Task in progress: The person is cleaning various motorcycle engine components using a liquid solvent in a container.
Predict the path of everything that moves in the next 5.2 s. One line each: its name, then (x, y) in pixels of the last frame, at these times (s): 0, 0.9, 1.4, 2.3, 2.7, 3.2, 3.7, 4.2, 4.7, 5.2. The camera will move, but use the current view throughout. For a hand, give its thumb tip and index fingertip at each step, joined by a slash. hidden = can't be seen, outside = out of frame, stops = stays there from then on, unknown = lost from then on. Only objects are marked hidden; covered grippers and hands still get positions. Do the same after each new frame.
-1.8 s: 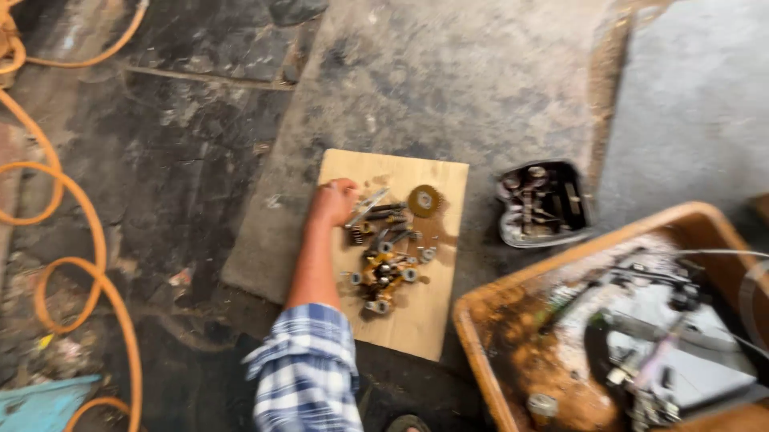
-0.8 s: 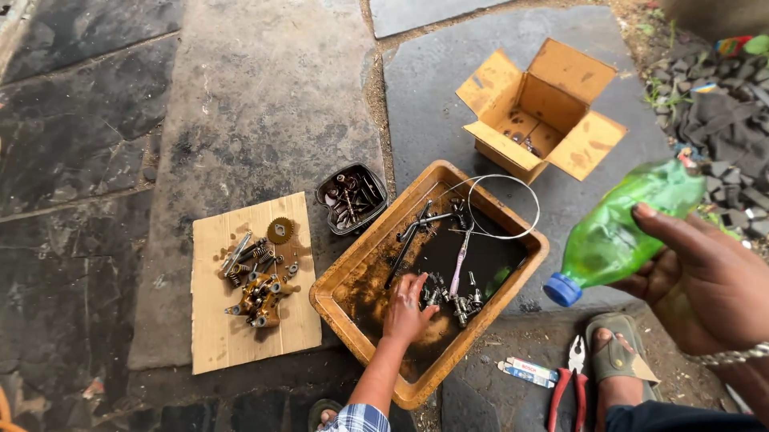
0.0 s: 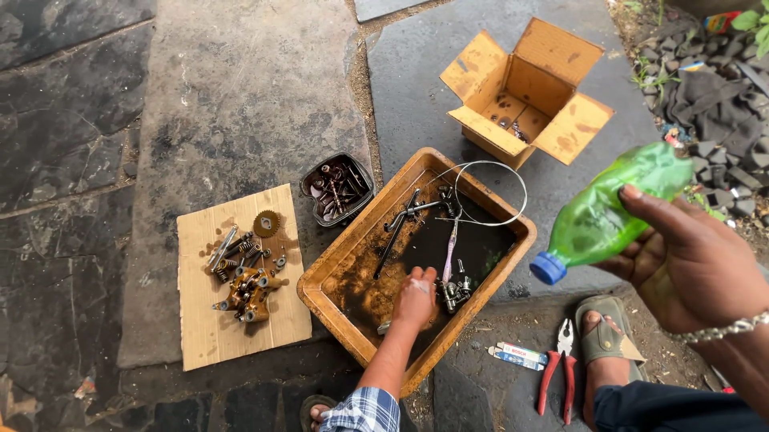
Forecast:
green plastic bottle with blue cap: (613, 210) (609, 205) (592, 205) (583, 210) (578, 201) (573, 199) (575, 205) (573, 205) (544, 200) (465, 293)
handful of metal bolts and small parts: (451, 292) (445, 290) (442, 260) (443, 264) (432, 282) (414, 268) (422, 245) (406, 263) (400, 269) (411, 290)
pink and white toothbrush: (451, 250) (451, 250) (451, 250) (452, 230) stops
left hand: (430, 286)/(432, 278) (444, 302)/(428, 281) (461, 284)/(465, 258) (441, 275)/(443, 262) (445, 285)/(441, 281) (408, 252)/(419, 251) (444, 245)/(430, 237) (393, 240)/(406, 252) (394, 250)/(400, 244) (403, 250)/(409, 249)
right hand: (636, 191)/(617, 193) (629, 187)/(611, 180) (617, 187)/(600, 184) (600, 188)/(574, 184) (596, 180)/(575, 183) (588, 179)/(569, 180) (594, 183)/(574, 180) (589, 185)/(567, 181) (530, 218)/(542, 180) (446, 320)/(456, 275)

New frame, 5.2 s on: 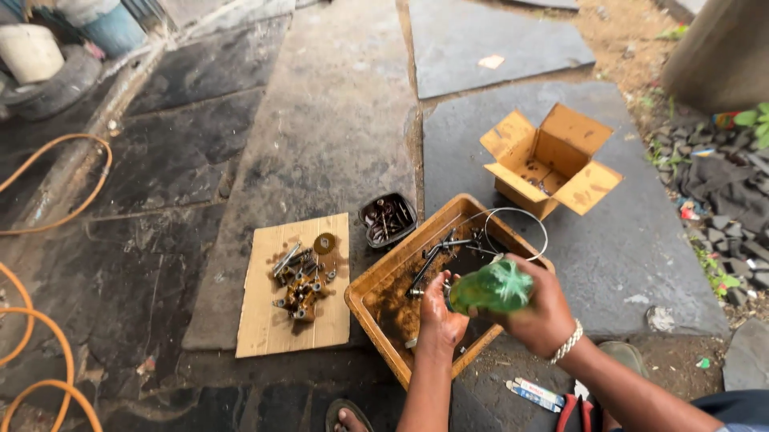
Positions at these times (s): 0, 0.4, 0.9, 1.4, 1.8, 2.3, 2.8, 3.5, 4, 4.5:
green plastic bottle with blue cap: (490, 288) (497, 285) (493, 283) (492, 274) (503, 265) (494, 287) (507, 279) (506, 277) (501, 286) (503, 264)
handful of metal bolts and small parts: (446, 292) (452, 302) (450, 306) (441, 298) (436, 300) (445, 300) (448, 299) (439, 297) (440, 307) (427, 305)
left hand: (440, 273)/(446, 272) (450, 283)/(457, 279) (456, 281)/(467, 280) (452, 280)/(462, 284) (448, 283)/(457, 284) (453, 287)/(456, 285) (456, 285)/(461, 285) (448, 285)/(456, 282) (451, 293)/(455, 295) (447, 283)/(453, 295)
right hand: (472, 308)/(484, 274) (480, 304)/(495, 271) (479, 301)/(491, 267) (478, 290)/(487, 261) (487, 284)/(500, 253) (481, 304)/(491, 268) (504, 279)/(507, 259) (495, 281)/(499, 262) (503, 284)/(505, 268) (490, 285)/(499, 256)

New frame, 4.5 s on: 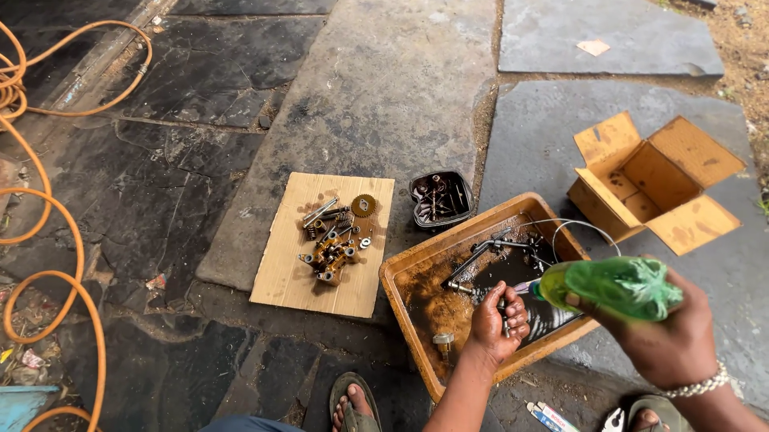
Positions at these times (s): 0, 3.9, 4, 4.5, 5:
green plastic bottle with blue cap: (604, 288) (768, 327) outside outside (717, 337)
handful of metal bolts and small parts: (505, 314) (350, 225) stops
left hand: (501, 283)/(507, 297) (471, 258)/(461, 262) (510, 305)/(503, 301) (514, 340)/(514, 335) (517, 340)/(512, 322)
right hand: (583, 309)/(600, 277) outside outside outside (729, 319)/(705, 322)

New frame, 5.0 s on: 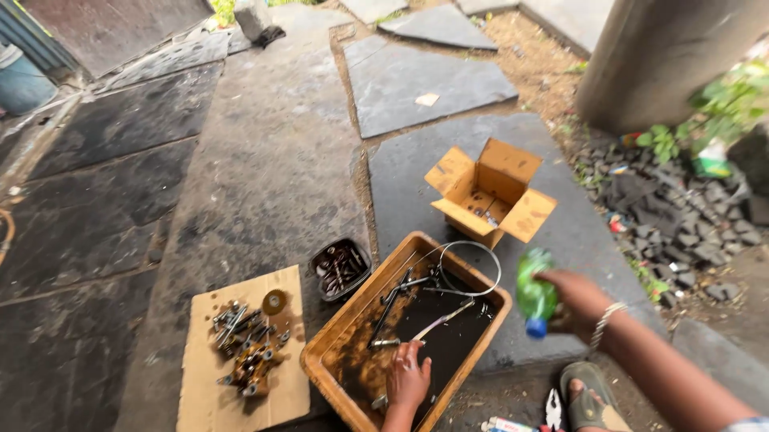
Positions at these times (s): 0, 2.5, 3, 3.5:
green plastic bottle with blue cap: (536, 289) (520, 325) stops

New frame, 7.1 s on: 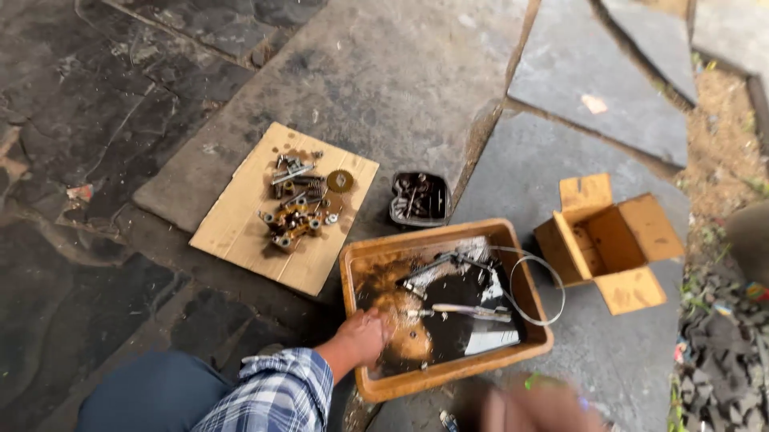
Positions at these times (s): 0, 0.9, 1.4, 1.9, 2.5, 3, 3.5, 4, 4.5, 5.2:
green plastic bottle with blue cap: hidden (529, 413) (641, 410) (688, 386) (672, 384) (622, 379) (604, 350) (589, 358) (583, 379) (600, 385)
small thin metal pins: hidden hidden hidden (434, 324) (459, 346) (488, 337) (483, 332) (474, 331) stops
left hand: (371, 356)/(377, 340) (405, 376)/(408, 373) (445, 359)/(443, 365) (444, 341)/(446, 340) (460, 348)/(461, 345) (483, 325)/(496, 327) (475, 311)/(478, 340) (463, 304)/(473, 327) (469, 325)/(477, 321) (468, 320)/(481, 322)

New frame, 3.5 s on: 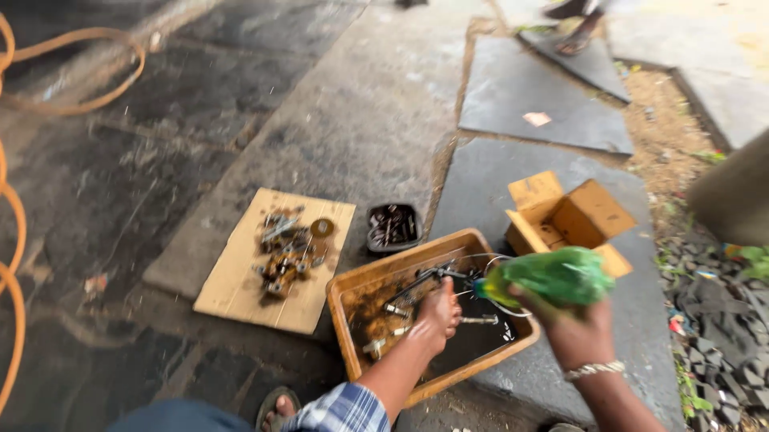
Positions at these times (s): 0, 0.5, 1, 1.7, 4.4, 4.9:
green plastic bottle with blue cap: (543, 278) (529, 287) (520, 301) (534, 300) hidden (550, 303)
small metal fastener: hidden hidden hidden hidden (445, 292) (467, 308)
left hand: (449, 280)/(454, 303) (438, 277)/(450, 295) (448, 295)/(454, 290) (447, 291)/(458, 291) (448, 295)/(451, 304) (458, 296)/(466, 300)
right hand: (518, 294)/(536, 270) (504, 303)/(512, 273) (493, 312)/(505, 291) (504, 311)/(518, 291) unknown

